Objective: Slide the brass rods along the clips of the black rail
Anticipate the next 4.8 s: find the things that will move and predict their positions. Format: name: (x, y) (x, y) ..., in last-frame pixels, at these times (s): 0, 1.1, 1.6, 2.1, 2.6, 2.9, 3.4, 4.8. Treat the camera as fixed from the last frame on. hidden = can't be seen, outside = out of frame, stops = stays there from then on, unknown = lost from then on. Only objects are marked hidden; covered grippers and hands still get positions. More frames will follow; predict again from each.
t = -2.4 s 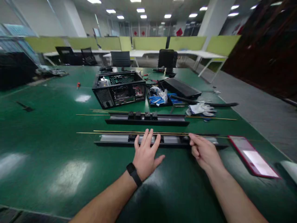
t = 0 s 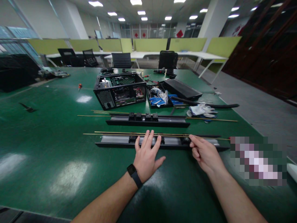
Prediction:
long thin brass rod: (176, 136) (178, 136) (180, 136) (180, 136) (182, 136) stops

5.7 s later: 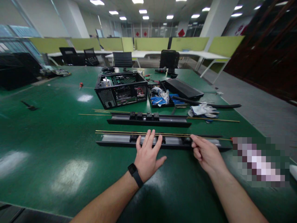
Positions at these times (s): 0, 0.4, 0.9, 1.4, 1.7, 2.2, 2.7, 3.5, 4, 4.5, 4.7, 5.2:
long thin brass rod: (187, 136) (189, 136) (189, 136) (189, 136) (190, 136) (190, 136) (192, 136) (195, 136) (195, 136) stops

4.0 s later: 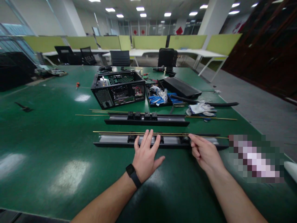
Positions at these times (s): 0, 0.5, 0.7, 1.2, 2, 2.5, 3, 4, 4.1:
long thin brass rod: (193, 135) (194, 135) (195, 135) (195, 135) (197, 136) (199, 136) stops

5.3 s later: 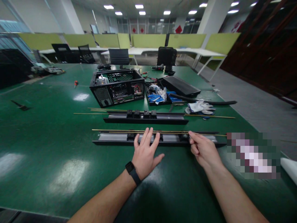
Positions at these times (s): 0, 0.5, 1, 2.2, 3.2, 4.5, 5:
long thin brass rod: (202, 133) (203, 134) (203, 133) (205, 133) (207, 134) stops

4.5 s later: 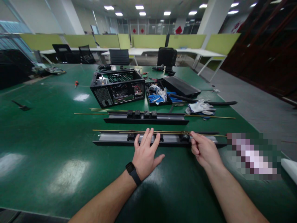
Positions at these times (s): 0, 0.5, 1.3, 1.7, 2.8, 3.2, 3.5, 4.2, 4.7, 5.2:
long thin brass rod: (210, 134) (209, 135) (210, 134) (211, 135) (213, 135) (215, 135) (215, 135) (217, 135) (217, 135) (220, 135)

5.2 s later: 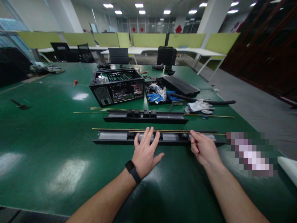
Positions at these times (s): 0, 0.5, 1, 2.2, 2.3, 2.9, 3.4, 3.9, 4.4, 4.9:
long thin brass rod: (219, 134) (218, 134) (220, 134) (222, 134) (222, 134) (225, 135) (225, 135) (228, 135) stops

